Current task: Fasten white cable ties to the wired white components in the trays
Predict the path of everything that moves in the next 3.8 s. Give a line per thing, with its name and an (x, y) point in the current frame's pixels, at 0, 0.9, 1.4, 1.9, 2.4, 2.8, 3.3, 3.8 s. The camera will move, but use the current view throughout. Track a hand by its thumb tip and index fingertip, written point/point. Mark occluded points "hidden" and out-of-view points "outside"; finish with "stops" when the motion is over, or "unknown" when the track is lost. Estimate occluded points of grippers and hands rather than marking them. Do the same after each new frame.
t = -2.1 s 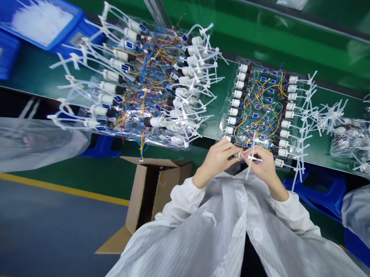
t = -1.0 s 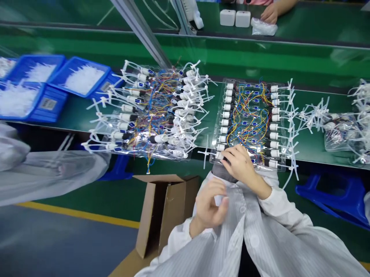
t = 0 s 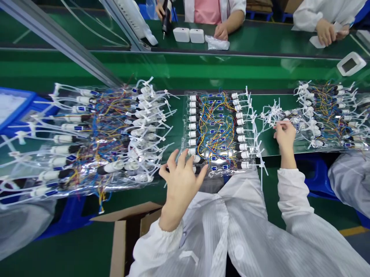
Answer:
white cable tie: hidden (230, 151) (216, 154) (215, 155) (212, 160) (211, 160) (212, 159) (210, 157)
wired white cylindrical component: (195, 158) (205, 158) stops
left hand: (205, 164)/(199, 158) (206, 159)/(206, 153) (207, 158)/(207, 154) (207, 159)/(206, 154) (206, 159)/(207, 155) (207, 159)/(207, 155) stops

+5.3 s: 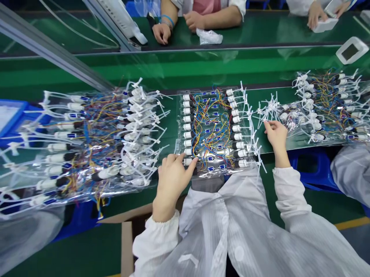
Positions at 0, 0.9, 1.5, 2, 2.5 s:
white cable tie: hidden (273, 139) (272, 141) (290, 139) (300, 141)
left hand: (194, 159)/(187, 154) (194, 153)/(195, 147) (195, 154)/(195, 147) (195, 154)/(194, 148) (191, 155)/(190, 146)
right hand: (266, 123)/(267, 126) (274, 142)/(274, 141) (273, 146)/(274, 141) (286, 139)/(287, 139) (291, 143)/(294, 143)

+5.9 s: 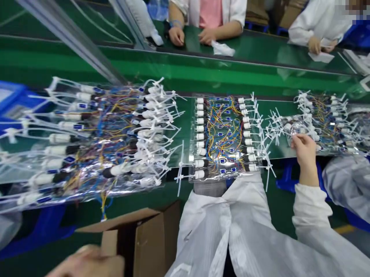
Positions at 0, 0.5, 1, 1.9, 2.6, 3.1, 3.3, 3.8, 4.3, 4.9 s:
white cable tie: hidden hidden (309, 149) hidden (210, 137) (214, 137) (214, 136) (215, 140) (211, 142) (210, 143)
wired white cylindrical component: (201, 145) (201, 145) (201, 145) (200, 152) (210, 147) stops
right hand: (291, 134)/(292, 139) (283, 135)/(282, 134) (300, 146)/(297, 147) unknown

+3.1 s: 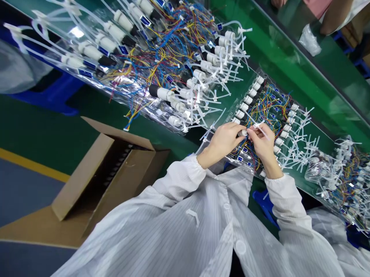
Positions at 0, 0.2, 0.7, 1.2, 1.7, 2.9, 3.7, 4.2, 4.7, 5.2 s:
white cable tie: (257, 126) (257, 126) (255, 130) (251, 129) (250, 130) hidden (228, 120) hidden hidden hidden
white cable tie: hidden hidden hidden hidden hidden hidden hidden hidden (302, 165) (342, 163)
wired white cylindrical component: (243, 133) (243, 133) (242, 134) (240, 133) (242, 133) (240, 128) (235, 125) hidden hidden hidden
left hand: (242, 135)/(248, 132) (242, 136)/(249, 132) (241, 136)/(245, 130) (240, 134)/(244, 131) (240, 134)/(244, 132) (240, 130)/(244, 127) (231, 117)/(224, 135) (240, 130)/(239, 124) (240, 135)/(233, 121) (242, 128)/(246, 120)

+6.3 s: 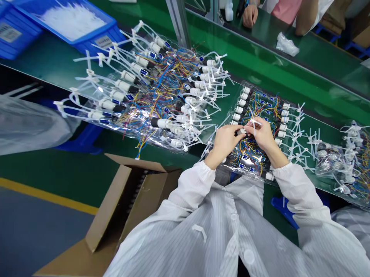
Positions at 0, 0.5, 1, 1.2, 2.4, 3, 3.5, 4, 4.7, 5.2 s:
white cable tie: (253, 122) (251, 127) (251, 126) (249, 128) hidden hidden hidden hidden hidden hidden
white cable tie: hidden hidden hidden hidden hidden hidden hidden hidden (300, 163) (320, 146)
wired white cylindrical component: (236, 117) (236, 117) (236, 117) (236, 117) (236, 117) (236, 117) (236, 117) (237, 124) (236, 125) (242, 124)
left hand: (243, 135)/(245, 130) (243, 134)/(244, 130) (241, 132)/(242, 130) (241, 134)/(242, 131) (248, 149)/(242, 158) (237, 131)/(230, 128) (246, 136)/(242, 126) (240, 128)/(245, 129) (240, 129)/(241, 121) (241, 128)/(246, 122)
right hand: (239, 126)/(248, 127) (238, 128)/(247, 130) (240, 133)/(245, 129) (242, 132)/(245, 131) (235, 134)/(233, 130) (322, 137)/(322, 140) (307, 174)/(311, 174) (331, 159)/(332, 167) (309, 173)/(305, 170) unknown

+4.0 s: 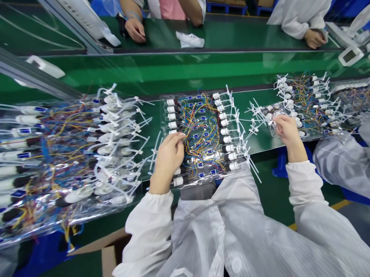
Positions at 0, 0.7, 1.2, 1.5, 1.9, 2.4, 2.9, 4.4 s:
white cable tie: hidden (257, 134) (245, 115) (234, 96) (181, 121) (183, 121) (185, 128) (185, 128)
wired white cylindrical component: (178, 136) (181, 136) (185, 133) stops
left hand: (179, 140)/(188, 136) (183, 139)/(183, 131) (185, 137)/(187, 129) (185, 137)/(186, 130) (185, 135)/(186, 131) (186, 135)/(186, 132) (185, 136)/(186, 134) (182, 134)/(184, 131)
right hand: (273, 116)/(278, 122) (266, 138)/(263, 137) unknown

